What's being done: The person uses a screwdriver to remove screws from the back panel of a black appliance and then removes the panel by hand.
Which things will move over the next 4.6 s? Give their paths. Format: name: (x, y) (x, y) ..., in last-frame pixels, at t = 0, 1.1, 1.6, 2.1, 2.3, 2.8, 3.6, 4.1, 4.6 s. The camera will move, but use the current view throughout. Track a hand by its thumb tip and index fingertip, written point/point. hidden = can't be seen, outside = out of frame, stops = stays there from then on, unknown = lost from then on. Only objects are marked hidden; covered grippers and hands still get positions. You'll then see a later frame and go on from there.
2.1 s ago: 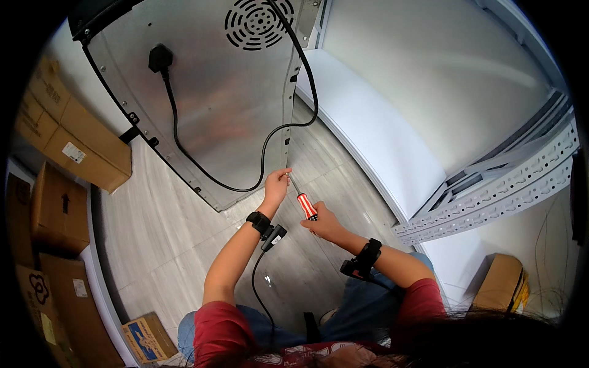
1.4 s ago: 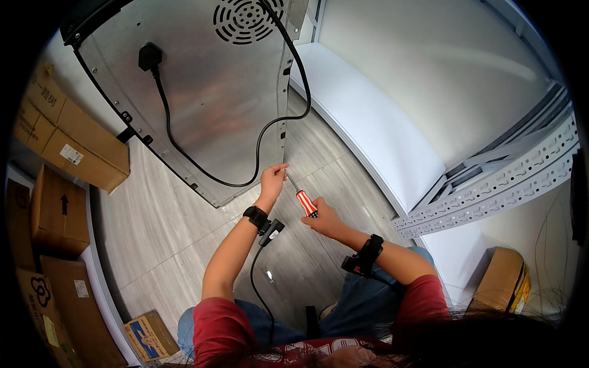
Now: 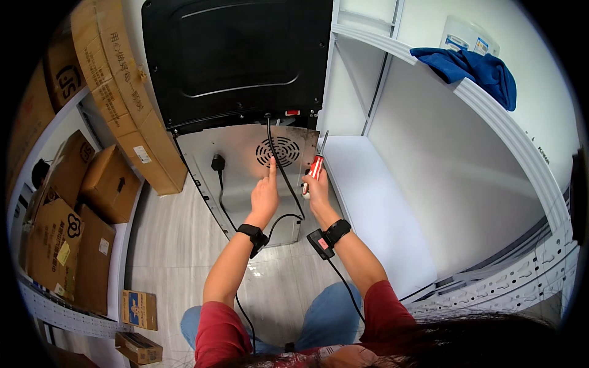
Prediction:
red and white flag-pattern screwdriver: (317, 166) (318, 191) (337, 205) (332, 222) (331, 222) (332, 223) (334, 217) (332, 209) (330, 199)
left hand: (270, 190)/(269, 159) (268, 196)/(270, 182) (316, 173)/(320, 171) (315, 176)/(321, 175) (314, 177)/(320, 176) (315, 180)/(322, 179) (312, 178)/(318, 159) (315, 143)/(333, 111) (313, 137)/(320, 123)
right hand: (305, 177)/(311, 169) (305, 199)/(314, 196) (326, 219)/(336, 210) (326, 238)/(336, 224) (325, 238)/(334, 224) (326, 237)/(334, 228) (327, 229)/(337, 218) (326, 222)/(334, 212) (323, 212)/(331, 205)

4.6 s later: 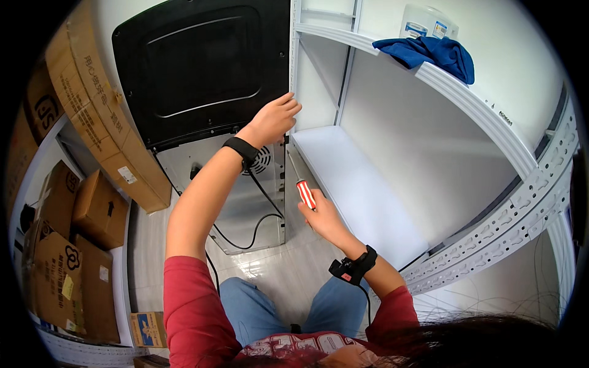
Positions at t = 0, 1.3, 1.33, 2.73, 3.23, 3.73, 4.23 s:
red and white flag-pattern screwdriver: (305, 191) (298, 127) (298, 125) (301, 188) (298, 185) (300, 182) (300, 169)
left hand: (281, 137)/(285, 123) (272, 146)/(288, 116) (272, 146)/(289, 114) (277, 134)/(287, 116) (278, 134)/(289, 117) (277, 135)/(289, 116) (284, 126)/(294, 114)
right hand: (300, 204)/(307, 197) (293, 142)/(296, 130) (293, 141)/(296, 129) (300, 199)/(306, 190) (295, 197)/(302, 189) (295, 193)/(303, 184) (305, 197)/(308, 176)

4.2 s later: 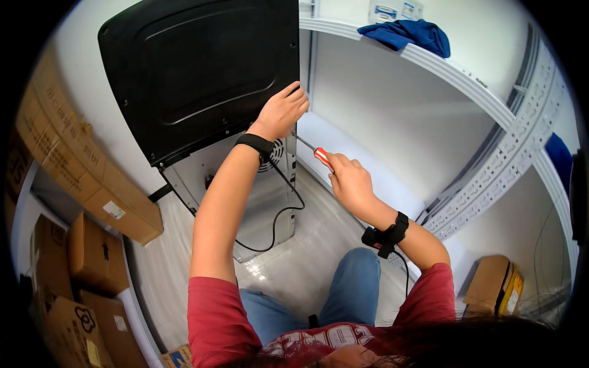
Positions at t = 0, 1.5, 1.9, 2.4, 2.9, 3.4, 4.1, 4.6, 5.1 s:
red and white flag-pattern screwdriver: (321, 155) (327, 144) (325, 148) (321, 147) stops
right hand: (331, 181)/(331, 160) (338, 157)/(345, 146) (334, 159)/(345, 145) (329, 165)/(335, 150) (330, 171)/(340, 153) (333, 166)/(338, 149) (326, 166)/(340, 156) (325, 166)/(335, 149) (330, 160)/(341, 150)

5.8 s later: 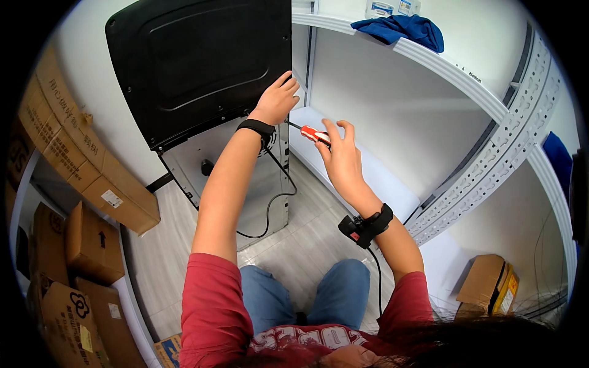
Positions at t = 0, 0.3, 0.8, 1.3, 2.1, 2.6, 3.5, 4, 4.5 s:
right hand: (316, 147)/(329, 127) (315, 151)/(329, 133) (319, 151)/(331, 137) (316, 151)/(330, 141) (318, 156)/(330, 138) (317, 152)/(331, 141) (317, 152)/(328, 139) (321, 151)/(335, 141) (315, 153)/(329, 136)

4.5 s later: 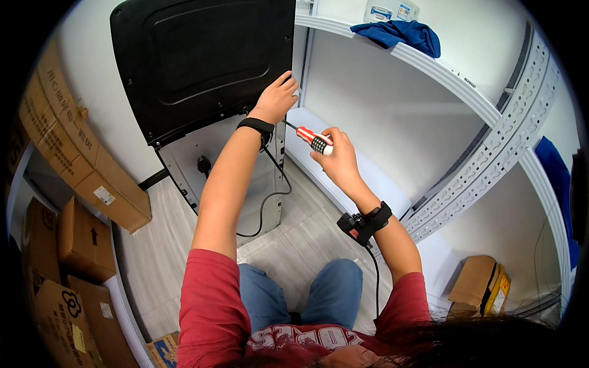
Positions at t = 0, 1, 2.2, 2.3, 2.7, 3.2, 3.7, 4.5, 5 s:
red and white flag-pattern screwdriver: (306, 134) (305, 136) (310, 135) (307, 138) (315, 139) (349, 141) (476, 101) (470, 97) (462, 98)
left hand: (286, 102)/(289, 99) (285, 103)/(290, 99) (286, 103)/(291, 99) (285, 103)/(290, 100) (286, 103)/(290, 99) (288, 115)/(291, 108) (439, 80)/(440, 73) (450, 94)/(453, 90) (456, 98)/(457, 95)
right hand: (312, 152)/(327, 135) (309, 149)/(323, 141) (315, 146)/(330, 138) (320, 139)/(325, 144) (336, 140)/(329, 150) (337, 156)/(344, 154) (466, 102)/(469, 111) (469, 104)/(472, 105) (462, 105)/(465, 105)

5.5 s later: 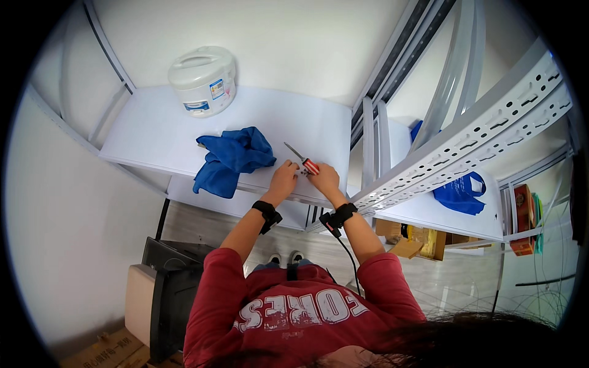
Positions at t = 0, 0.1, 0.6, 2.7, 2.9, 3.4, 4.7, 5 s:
red and white flag-pattern screwdriver: (308, 165) (309, 165) (305, 162) (305, 161) (310, 160) (311, 155) (292, 164) (298, 157)
left hand: (295, 175)/(298, 169) (294, 175)/(297, 169) (295, 176)/(297, 170) (292, 176)/(293, 170) (295, 176)/(296, 169) (308, 173)/(309, 168) (287, 173)/(289, 172) (288, 169)/(293, 172)
right hand: (310, 174)/(314, 170) (310, 173)/(314, 170) (308, 171)/(311, 168) (311, 171)/(312, 167) (311, 170)/(314, 167) (308, 168)/(311, 165) (301, 170)/(301, 168) (303, 167)/(305, 165)

